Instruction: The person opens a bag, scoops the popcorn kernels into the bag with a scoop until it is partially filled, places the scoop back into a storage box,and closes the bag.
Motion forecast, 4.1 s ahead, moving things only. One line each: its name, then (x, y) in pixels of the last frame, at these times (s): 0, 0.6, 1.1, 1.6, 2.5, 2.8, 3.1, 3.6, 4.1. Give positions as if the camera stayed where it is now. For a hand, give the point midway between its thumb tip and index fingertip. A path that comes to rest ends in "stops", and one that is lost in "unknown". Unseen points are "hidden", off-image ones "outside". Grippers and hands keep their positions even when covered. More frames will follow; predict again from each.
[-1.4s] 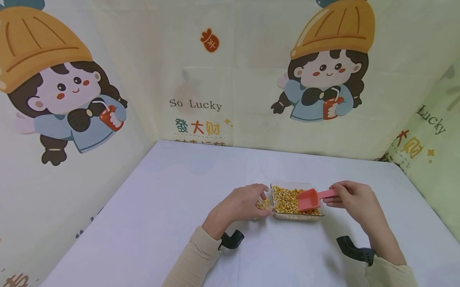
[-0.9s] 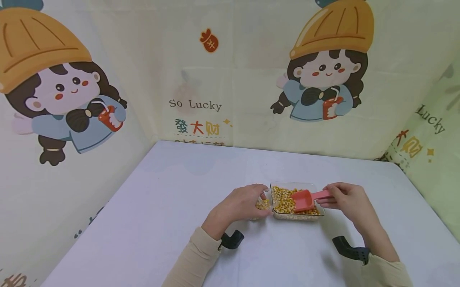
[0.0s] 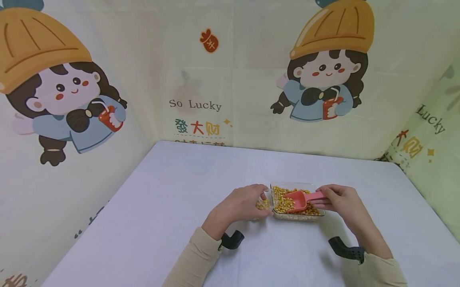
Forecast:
pink plastic scoop: (300, 200) (298, 198) (299, 197) (302, 196) (306, 194) (307, 193) (307, 191) (299, 192) (290, 193)
right hand: (321, 190) (318, 189) (321, 188) (325, 188) (328, 187) (330, 187) (330, 185) (321, 184) (312, 185)

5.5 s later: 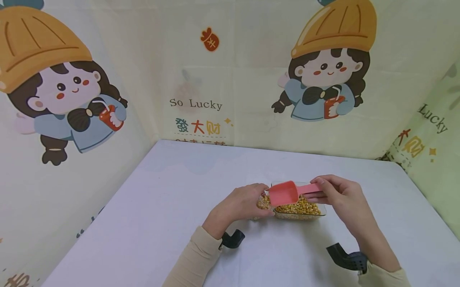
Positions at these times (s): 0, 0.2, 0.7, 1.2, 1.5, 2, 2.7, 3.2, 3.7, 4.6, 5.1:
pink plastic scoop: (290, 192) (299, 188) (308, 187) (305, 199) (305, 200) (307, 200) (306, 201) (312, 199) stops
left hand: (271, 204) (270, 204) (270, 200) (267, 189) (265, 185) (267, 185) (257, 181) (257, 181) (257, 183) stops
right hand: (315, 182) (325, 179) (335, 178) (325, 188) (326, 190) (327, 190) (305, 190) (285, 199) (268, 215) (269, 211) (274, 201)

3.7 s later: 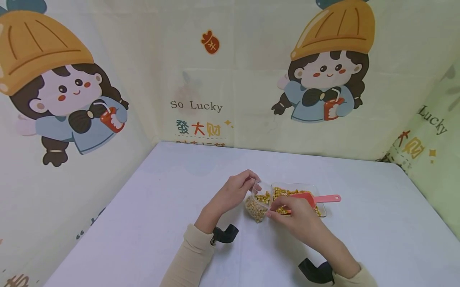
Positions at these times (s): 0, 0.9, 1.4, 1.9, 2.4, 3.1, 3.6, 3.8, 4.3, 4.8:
left hand: (257, 184) (257, 185) (255, 185) (251, 185) (251, 184) (250, 187) stops
right hand: (268, 215) (268, 211) (273, 202) (271, 189) (278, 188) stops

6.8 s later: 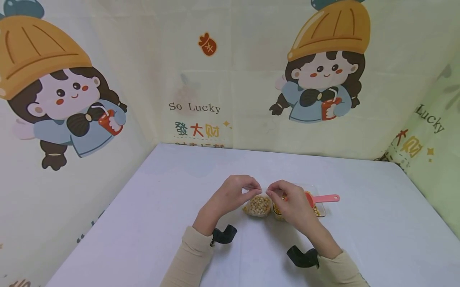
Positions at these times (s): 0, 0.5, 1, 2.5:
left hand: (260, 195) (262, 195) (259, 194) (248, 188)
right hand: (267, 195) (266, 195) (267, 195) (278, 191)

